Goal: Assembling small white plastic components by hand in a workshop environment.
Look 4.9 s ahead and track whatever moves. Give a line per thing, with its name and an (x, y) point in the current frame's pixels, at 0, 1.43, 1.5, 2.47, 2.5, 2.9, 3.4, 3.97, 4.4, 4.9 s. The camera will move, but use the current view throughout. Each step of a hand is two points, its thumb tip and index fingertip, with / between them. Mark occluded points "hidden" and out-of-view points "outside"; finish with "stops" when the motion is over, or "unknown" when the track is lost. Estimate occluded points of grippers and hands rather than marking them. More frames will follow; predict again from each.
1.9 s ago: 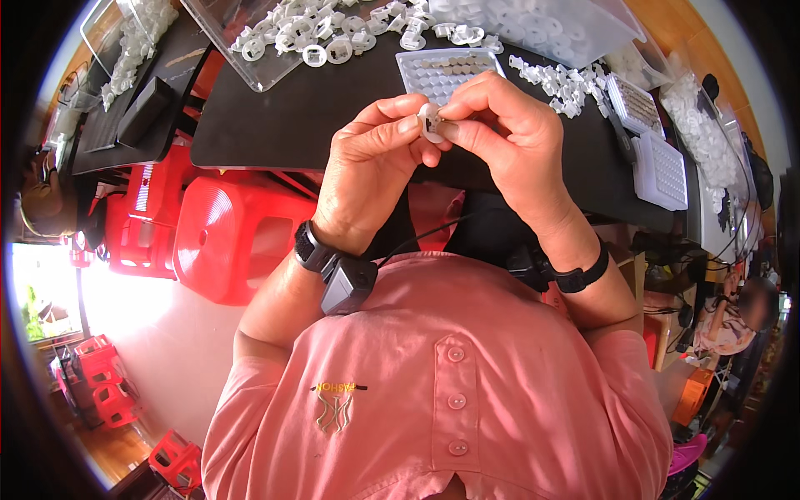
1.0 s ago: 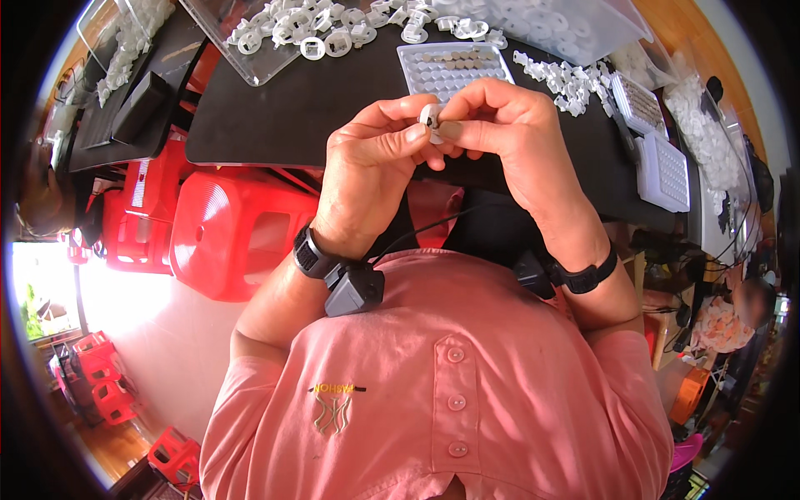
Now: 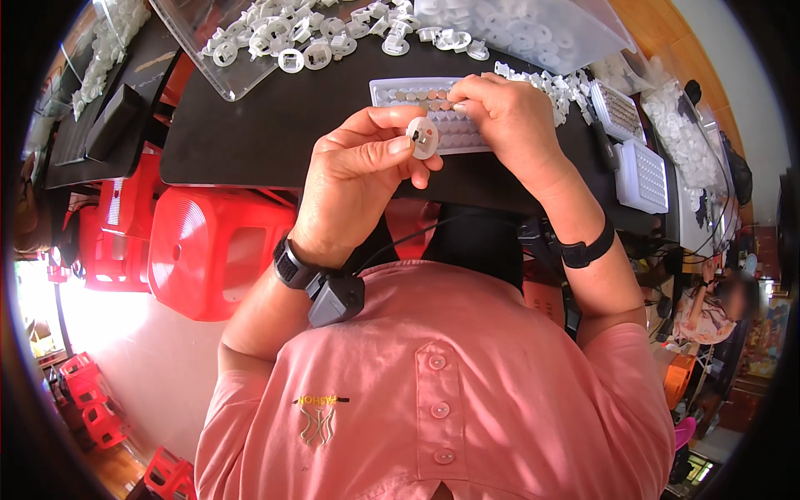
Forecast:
round white plastic housing: (422, 137) (421, 148) (422, 148) (465, 164) (465, 164) (469, 170) (466, 166) (464, 167) (445, 154) (436, 159)
small white plastic cap: hidden (544, 163) (544, 163) (544, 163) (544, 163) (544, 163) (544, 163) (544, 163) (544, 163) (529, 154)
left hand: (401, 137)/(420, 115) (411, 151)/(419, 132) (409, 152)/(418, 132) (443, 166)/(459, 137) (444, 167)/(460, 138) (460, 181)/(459, 152) (472, 188)/(462, 149) (478, 191)/(469, 154) (448, 174)/(443, 137) (414, 163)/(434, 139)
right hand: (471, 101)/(463, 97) (436, 149)/(446, 155) (435, 149)/(444, 155) (475, 155)/(480, 148) (474, 157)/(480, 150) (476, 165)/(482, 154) (482, 177)/(491, 165) (479, 168)/(485, 163) (459, 177)/(465, 169) (543, 166)/(542, 159)

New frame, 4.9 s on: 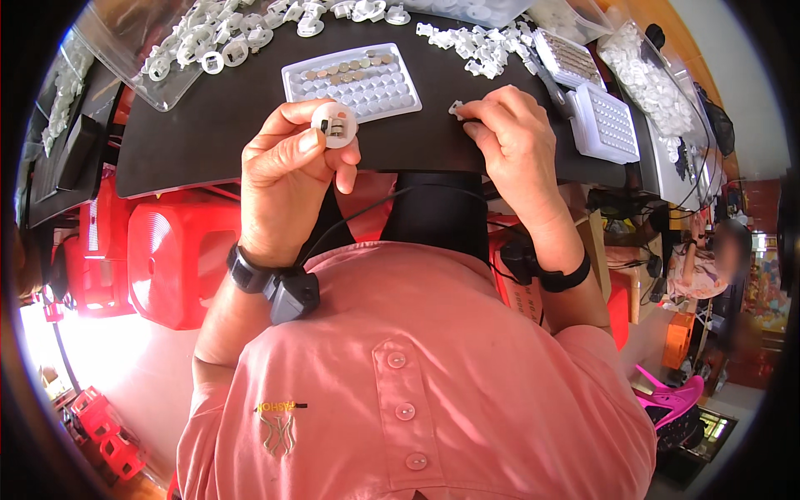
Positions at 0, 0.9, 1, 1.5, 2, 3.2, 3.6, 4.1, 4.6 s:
round white plastic housing: (334, 125) (333, 124) (332, 123) (327, 121) (326, 120) (339, 118) outside hidden hidden
small white plastic cap: (456, 109) (410, 136) (361, 126) (322, 117) (324, 118) hidden hidden hidden hidden
left hand: (306, 133)/(335, 106) (300, 129)/(326, 109) (301, 130)/(326, 108) (297, 122)/(327, 104) (299, 122)/(325, 104) (312, 115)/(333, 103) (316, 101)/(346, 89) (337, 121)/(348, 93) (297, 101)/(303, 81)
right hand: (479, 121)/(476, 113) (423, 138)/(431, 128) (384, 123)/(388, 117) (335, 105)/(340, 109) (337, 109)/(344, 115) (345, 106)/(334, 96) outside (334, 15)/outside (267, 53)/(237, 33)

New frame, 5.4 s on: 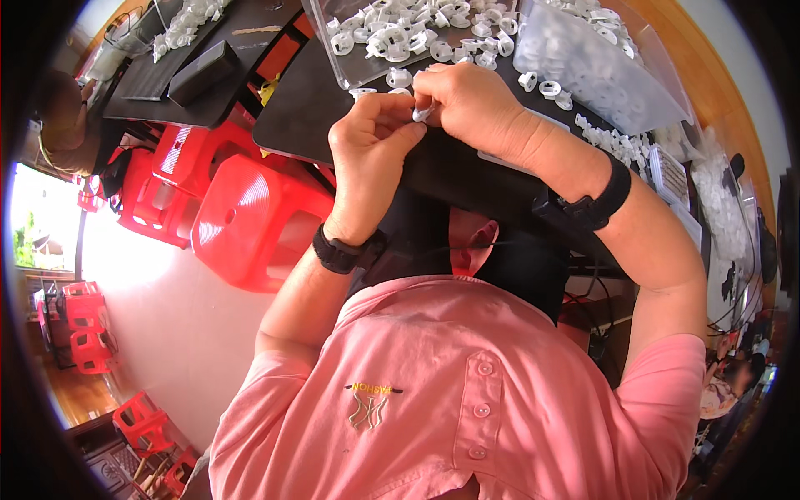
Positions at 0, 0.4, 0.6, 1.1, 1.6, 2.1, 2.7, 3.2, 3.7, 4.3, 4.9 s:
round white plastic housing: (422, 111) (475, 139) (489, 133) (484, 134) (494, 144) (493, 161) (431, 184) (393, 159) (464, 171) (503, 175) (524, 193)
left hand: (415, 128)/(412, 100) (463, 130)/(470, 112) (469, 132)/(470, 111) (475, 136)/(470, 113) (467, 131)/(493, 125) (470, 154)/(491, 145) (400, 190)/(420, 166) (356, 165)/(384, 147) (443, 172)/(463, 161) (496, 173)/(515, 167) (525, 195)/(535, 180)
right hand: (429, 111)/(430, 103) (496, 141)/(489, 135) (529, 126)/(526, 117) (496, 137)/(491, 126) (520, 162)/(522, 153) (518, 179)/(520, 173) (444, 100)/(435, 94) (451, 164)/(456, 157) (519, 225)/(537, 205) (533, 239)/(548, 217) (553, 205)/(563, 207)

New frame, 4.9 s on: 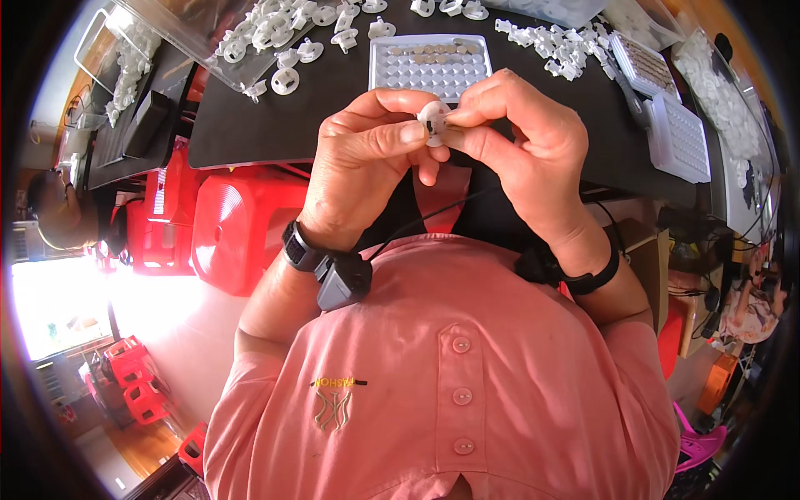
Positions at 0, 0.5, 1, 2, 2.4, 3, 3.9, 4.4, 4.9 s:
round white plastic housing: (434, 124) (415, 128) (414, 128) (438, 114) (433, 111) (427, 101) (414, 96) (416, 98) (424, 106)
left hand: (411, 125)/(431, 104) (408, 137)/(416, 113) (394, 127)/(411, 105) (419, 110)/(440, 96) (416, 104)/(436, 96) (405, 94)/(428, 86) (397, 93)/(414, 84) (392, 102)/(413, 81) (436, 125)/(430, 80)
right hand: (458, 124)/(467, 123) (429, 133)/(439, 136) (423, 120)/(436, 126) (487, 47)/(484, 44) (481, 49)/(481, 45) (451, 96)/(452, 98) (428, 92)/(437, 93) (423, 90)/(428, 90) (435, 105)/(440, 96)

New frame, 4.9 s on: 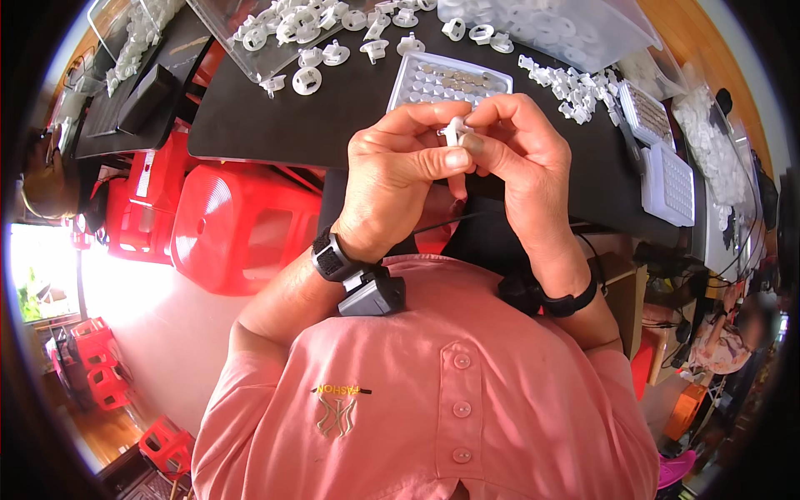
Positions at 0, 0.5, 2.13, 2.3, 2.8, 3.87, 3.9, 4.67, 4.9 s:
small white plastic cap: hidden hidden (561, 116) (561, 122) (479, 126) hidden hidden hidden hidden
left hand: (466, 154)/(463, 108) (468, 151)/(466, 113) (444, 150)/(458, 116) (440, 145)/(456, 112) (425, 133)/(453, 104) (422, 132)/(438, 112) (422, 132)/(439, 112) (393, 104)/(422, 83) (353, 83)/(369, 66)
right hand: (467, 134)/(472, 125) (470, 138)/(473, 133) (565, 116)/(572, 111) (567, 119)/(574, 118) (499, 120)/(498, 113) (453, 130)/(460, 130) (453, 128)/(461, 127) outside (411, 35)/(395, 26)

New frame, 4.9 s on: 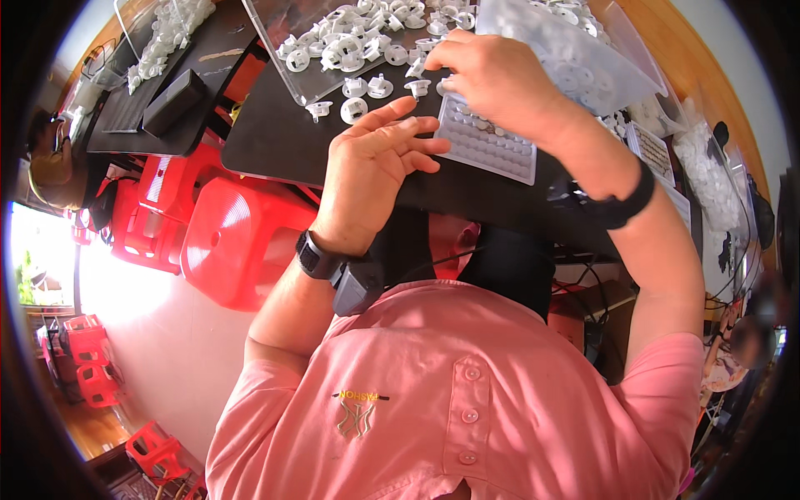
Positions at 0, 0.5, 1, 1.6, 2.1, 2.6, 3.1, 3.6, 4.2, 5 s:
round white plastic housing: (446, 86) (428, 103) (484, 156) (490, 187) (477, 175) (470, 175) (479, 169) (473, 170) (481, 177) (475, 179)
left hand: (404, 119)/(413, 103) (398, 112)/(419, 99) (462, 157)/(480, 130) (468, 158)/(492, 162) (453, 161)/(475, 155) (446, 172)/(476, 159) (461, 172)/(482, 156) (463, 174)/(476, 150) (468, 178)/(482, 160) (471, 186)/(478, 163)
right hand: (453, 78)/(439, 68) (454, 98)/(445, 95) (502, 173)/(506, 147) (495, 207)/(509, 164) (530, 138)/(532, 131) (501, 130)/(502, 127) (502, 161)/(507, 155) (488, 178)/(494, 171) (503, 190)/(503, 189) (493, 185)/(500, 185)

